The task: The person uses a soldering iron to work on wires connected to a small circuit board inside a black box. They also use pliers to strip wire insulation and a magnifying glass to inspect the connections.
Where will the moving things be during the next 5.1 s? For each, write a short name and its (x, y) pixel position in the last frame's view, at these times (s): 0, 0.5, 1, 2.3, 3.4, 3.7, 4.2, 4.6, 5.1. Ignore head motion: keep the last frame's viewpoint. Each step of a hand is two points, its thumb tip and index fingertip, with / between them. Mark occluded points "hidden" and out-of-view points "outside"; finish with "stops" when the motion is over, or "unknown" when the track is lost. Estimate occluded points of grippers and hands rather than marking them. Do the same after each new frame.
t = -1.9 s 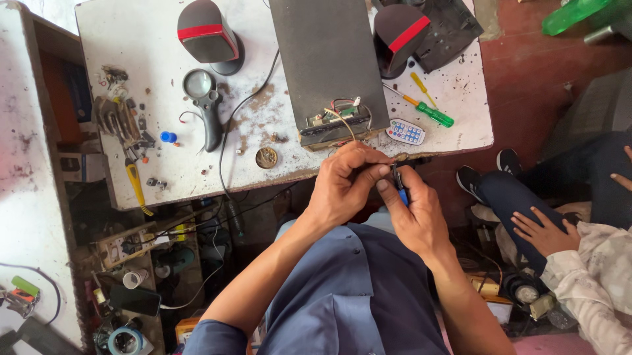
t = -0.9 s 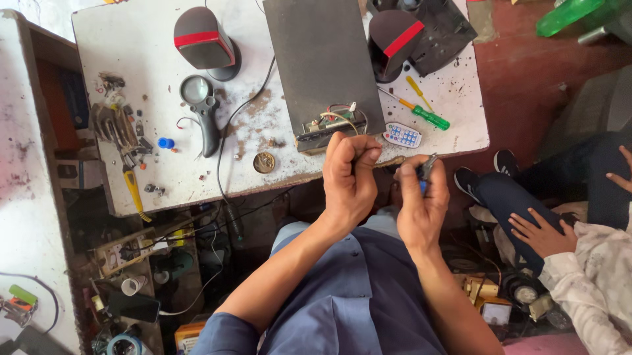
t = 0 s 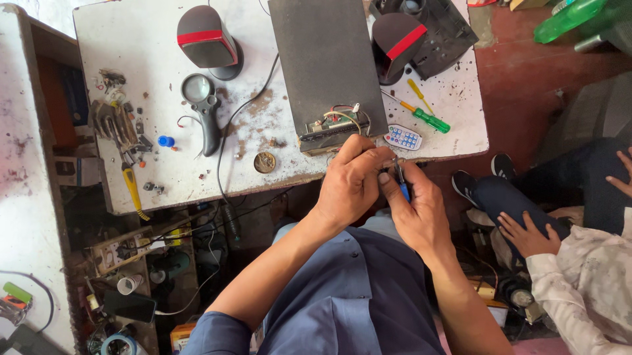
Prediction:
blue-handled wire stripping pliers: (402, 182) (399, 182) (451, 164) (463, 128) stops
round yellow flux tin: (265, 162) (265, 162) (265, 162) (265, 162) (265, 160) (230, 110) (329, 73) stops
yellow soldering iron: (128, 177) (128, 177) (128, 177) (128, 177) (128, 177) (128, 177) (128, 177) (128, 177) (142, 173)
thin beige multi-wire cable: (351, 120) (352, 118) (340, 120) hidden (326, 114) (337, 122) (330, 115) (356, 105) (346, 115)
left hand: (373, 164)/(390, 153) (385, 171)/(396, 153) (374, 144)/(374, 141) (341, 127)/(351, 116) (278, 167)/(256, 151) (256, 122)/(223, 102) (318, 88)/(293, 50) (162, 174)/(139, 173) (150, 179)/(150, 184)
right hand: (382, 176)/(384, 165) (386, 177)/(385, 176) (440, 158)/(444, 152) (355, 173)/(364, 147) (421, 118)/(417, 109) (402, 110)/(399, 103) (386, 102)/(391, 97) (413, 106)/(418, 92) (485, 86)/(483, 87)

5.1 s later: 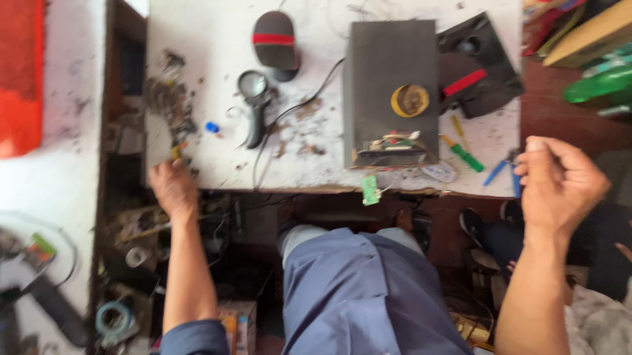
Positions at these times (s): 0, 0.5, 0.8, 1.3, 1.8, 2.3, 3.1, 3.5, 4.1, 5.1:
yellow soldering iron: (176, 153) (136, 189) (217, 231) (490, 213) (575, 216) (570, 219) (563, 224) (497, 203) (473, 182) (486, 180)
thin beige multi-wire cable: (419, 145) (419, 145) (419, 145) (419, 145) (419, 145) (427, 154) (396, 112) (398, 117) (398, 121) (394, 129)
left hand: (178, 159)/(176, 165) (201, 173)/(192, 175) (287, 206)/(275, 203) (355, 203)/(355, 188) (359, 191)/(384, 175) (446, 192)/(445, 191) (401, 111)/(398, 105) (401, 118)/(399, 109) (402, 122)/(400, 115) (401, 115)/(401, 113)
right hand: (536, 146)/(533, 146) (449, 163)/(454, 159) (306, 232)/(288, 207) (492, 229)/(481, 212) (600, 238)/(553, 230) (512, 189)/(485, 179) (585, 254)/(573, 222) (494, 204)/(497, 201) (473, 179)/(473, 190) (496, 176)/(486, 183)

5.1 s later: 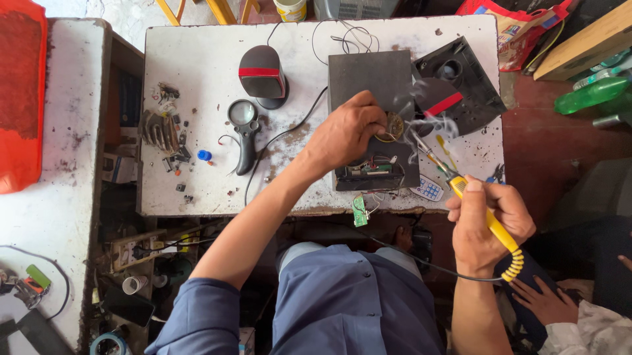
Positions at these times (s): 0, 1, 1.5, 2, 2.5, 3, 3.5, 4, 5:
yellow soldering iron: (460, 186) (449, 181) (447, 181) (473, 186) (449, 184) (442, 183) (491, 188) (489, 199) (418, 207)
thin beige multi-wire cable: (375, 141) (378, 136) (380, 136) (380, 133) (384, 131) (384, 131) (361, 131) (336, 170) (345, 144)
left hand: (381, 127)/(381, 125) (380, 127)/(387, 123) (381, 128)/(385, 123) (377, 126)/(382, 121) (380, 126)/(378, 122) (381, 132)/(378, 126) (363, 128)/(360, 123) (322, 157)/(321, 156) (357, 138)/(353, 139)
right hand: (473, 181)/(465, 189) (464, 173)/(456, 181) (459, 173)/(454, 182) (489, 178)/(481, 181) (460, 180)/(455, 181) (453, 177)/(448, 181) (512, 187)/(495, 182) (507, 207)/(495, 193) (415, 213)/(425, 197)

